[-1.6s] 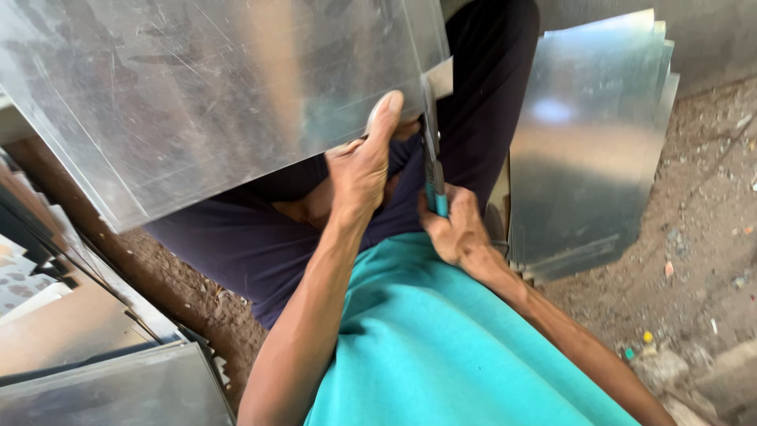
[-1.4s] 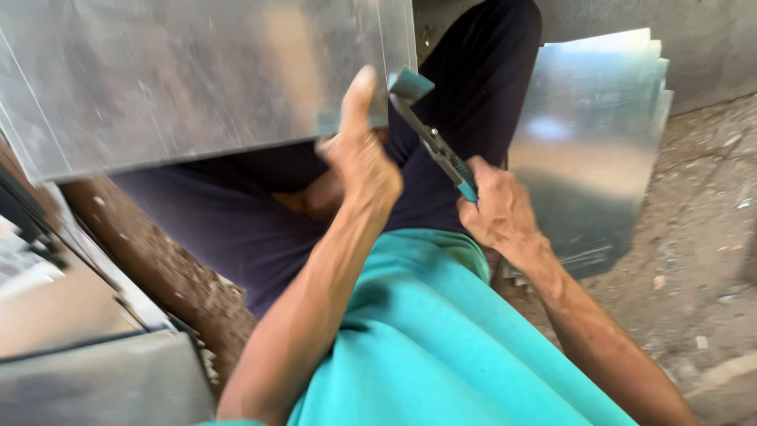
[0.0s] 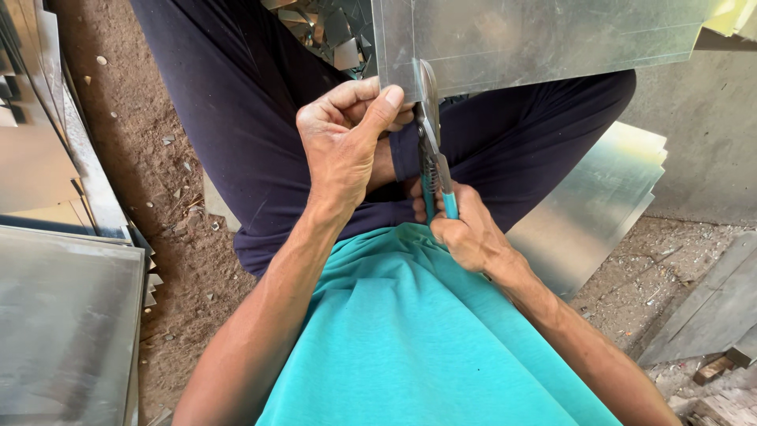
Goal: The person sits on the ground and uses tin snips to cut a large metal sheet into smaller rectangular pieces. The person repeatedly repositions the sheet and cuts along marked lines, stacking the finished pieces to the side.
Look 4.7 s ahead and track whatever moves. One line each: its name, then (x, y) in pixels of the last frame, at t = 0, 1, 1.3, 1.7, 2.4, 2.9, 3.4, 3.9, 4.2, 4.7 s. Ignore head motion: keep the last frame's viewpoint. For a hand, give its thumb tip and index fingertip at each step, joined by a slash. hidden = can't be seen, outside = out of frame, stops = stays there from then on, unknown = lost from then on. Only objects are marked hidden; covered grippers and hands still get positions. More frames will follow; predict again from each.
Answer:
tin snips with teal handles: (433, 156) (505, 177) (514, 168) (509, 164) (502, 170) (487, 187) (424, 159) (427, 150) (423, 141) (503, 175)
plain shiny metal sheet: (538, 33) outside outside outside outside outside (585, 27) (557, 33) (561, 22) outside
left hand: (393, 92)/(394, 83) (531, 98)/(527, 94) (529, 106)/(526, 95) (528, 106)/(525, 94) (492, 113)/(483, 85) (255, 32)/(263, 23) (381, 92)/(383, 86) (385, 92)/(387, 85) outside/(372, 16) (506, 94)/(504, 92)
right hand: (437, 227)/(418, 201) (477, 232)/(464, 197) (486, 222)/(478, 187) (483, 214)/(473, 210) (494, 227)/(490, 221) (465, 241)/(455, 235) (428, 235)/(401, 196) (431, 218)/(416, 203) (426, 211)/(423, 206) (476, 233)/(462, 198)

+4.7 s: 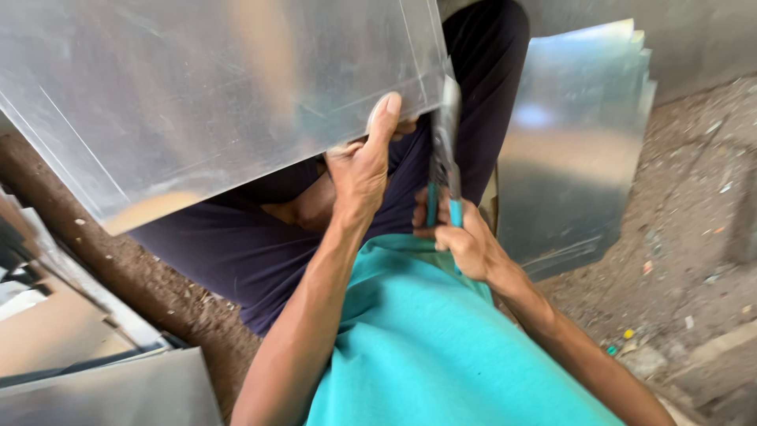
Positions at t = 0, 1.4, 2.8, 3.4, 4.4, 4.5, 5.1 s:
tin snips with teal handles: (446, 166) (431, 185) (338, 188) (444, 176) (439, 179) (451, 189) (448, 176)
plain shiny metal sheet: (225, 77) (193, 79) (390, 30) (225, 74) (169, 63) (168, 66) (438, 52)
left hand: (390, 104)/(393, 99) (52, 199)/(83, 183) (180, 76)/(208, 132) (425, 99)/(423, 92) (405, 106)/(390, 104) (421, 111)/(397, 103) (512, 220)/(495, 202)
right hand: (441, 235)/(419, 205) (446, 230)/(445, 229) (371, 250)/(371, 247) (441, 244)/(420, 208) (463, 225)/(463, 217) (459, 232)/(454, 227) (423, 224)/(418, 216)

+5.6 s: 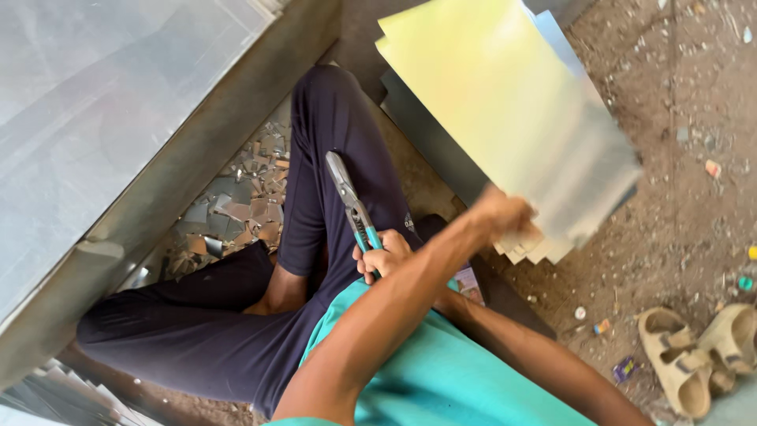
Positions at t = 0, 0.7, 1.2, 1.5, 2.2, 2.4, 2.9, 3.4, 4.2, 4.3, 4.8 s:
tin snips with teal handles: (354, 211) (322, 216) (315, 233) (311, 255) (240, 278) (246, 272) (269, 256) (314, 210) (317, 199) (320, 201) (316, 232)
plain shiny metal sheet: (511, 118) (475, 114) stops
plain shiny metal sheet: (95, 106) (95, 106) (128, 119) (152, 114) (200, 117) (211, 122) (218, 139) (164, 228) (170, 230) (156, 233) (125, 253)
left hand: (540, 206)/(540, 200) (103, 272)/(88, 276) (20, 326)/outside (118, 324)/(127, 331) (146, 307)/(153, 295) (150, 302)/(156, 291) (75, 284)/(113, 269) (241, 187)/(246, 175) (244, 183)/(246, 173) (210, 195)/(229, 191) (76, 345)/(86, 312)
right hand: (372, 262)/(363, 262) (349, 266)/(342, 266) (343, 269)/(338, 268) (333, 291)/(326, 287) (280, 323)/(268, 300) (284, 311)/(278, 300) (312, 288)/(310, 282) (337, 271)/(320, 247) (336, 249)/(338, 251) (346, 231)/(348, 220) (353, 262)/(355, 262)

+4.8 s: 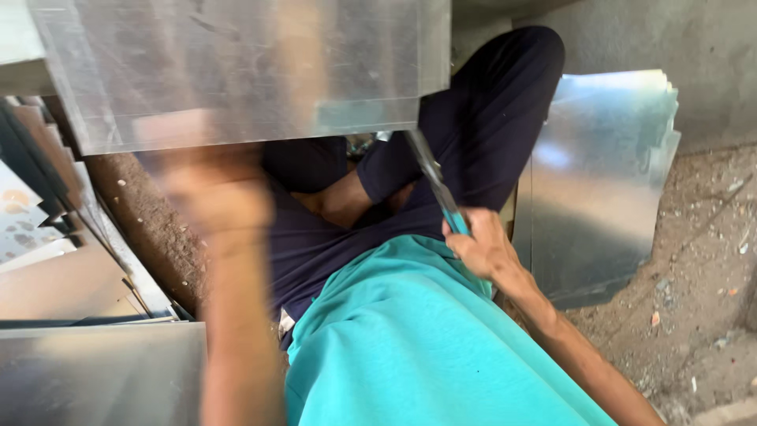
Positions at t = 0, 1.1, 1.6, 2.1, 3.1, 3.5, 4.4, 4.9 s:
tin snips with teal handles: (435, 182) (378, 176) (393, 171) (482, 188) (486, 178) (458, 182) (389, 181) (392, 178)
plain shiny metal sheet: (248, 59) (415, 57) (424, 44) (327, 36) (312, 26) outside (448, 28) (437, 41)
left hand: (182, 123)/(209, 95) (314, 139)/(312, 130) (282, 39)/(294, 84) (480, 107)/(475, 106) (471, 106)/(461, 107) (293, 61)/(313, 62) (317, 151)/(322, 141) (322, 157)/(325, 148)
right hand: (453, 233)/(450, 232) (397, 244)/(383, 225) (419, 235)/(418, 230) (468, 249)/(449, 218) (501, 230)/(498, 225) (470, 238)/(469, 233) (414, 250)/(388, 222) (416, 240)/(403, 228)

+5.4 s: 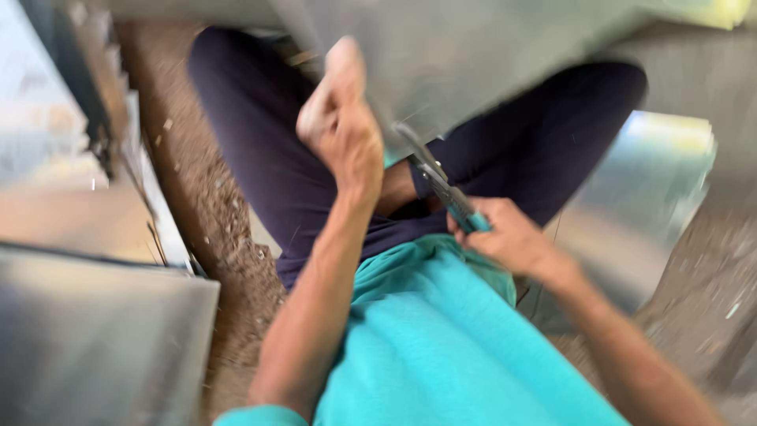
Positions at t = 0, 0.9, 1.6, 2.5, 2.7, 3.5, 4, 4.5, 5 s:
tin snips with teal handles: (440, 181) (500, 175) (511, 183) (429, 165) (430, 164) (519, 201) (521, 184) (521, 180) (506, 193)
plain shiny metal sheet: (455, 50) (332, 35) (314, 14) (525, 49) (525, 58) (347, 7) (350, 27) (351, 22) outside
left hand: (349, 62)/(359, 104) (497, 111)/(494, 105) (474, 132)/(465, 113) (387, 111)/(389, 108) (389, 114)/(391, 109) (484, 105)/(481, 123) (538, 122)/(529, 122) (531, 121)/(523, 117) (517, 135)/(499, 100)
right hand: (470, 243)/(454, 230) (481, 229)/(471, 219) (490, 233)/(486, 230) (433, 236)/(412, 203) (439, 234)/(421, 212) (498, 253)/(486, 224) (495, 235)/(487, 201) (501, 225)/(496, 224) (488, 241)/(482, 237)

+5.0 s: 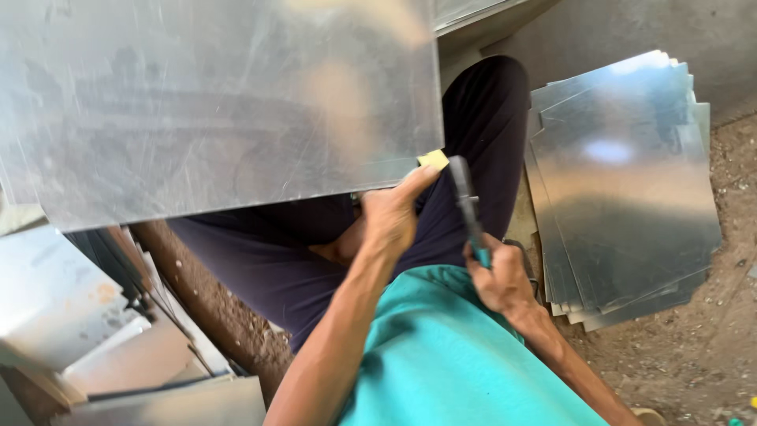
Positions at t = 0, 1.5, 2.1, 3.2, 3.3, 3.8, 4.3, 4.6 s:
tin snips with teal handles: (468, 211) (510, 229) (413, 218) (325, 207) (328, 203) (414, 207) (425, 191) (424, 191)
plain shiny metal sheet: (219, 95) (577, 155) stops
metal sheet with white patches: hidden outside (258, 57) (265, 100) (264, 99) (222, 122) (242, 135) (246, 141)
left hand: (423, 173)/(400, 148) (392, 73)/(369, 62) (173, 211)/(186, 208) (238, 198)/(244, 192) (236, 196)/(241, 196) (265, 158)/(298, 176) (387, 144)/(387, 137) (385, 147)/(384, 141)
right hand: (470, 264)/(465, 261) (482, 276)/(471, 263) (429, 274)/(420, 266) (349, 256)/(342, 249) (355, 253)/(350, 251) (438, 255)/(417, 236) (419, 253)/(406, 219) (426, 250)/(413, 232)

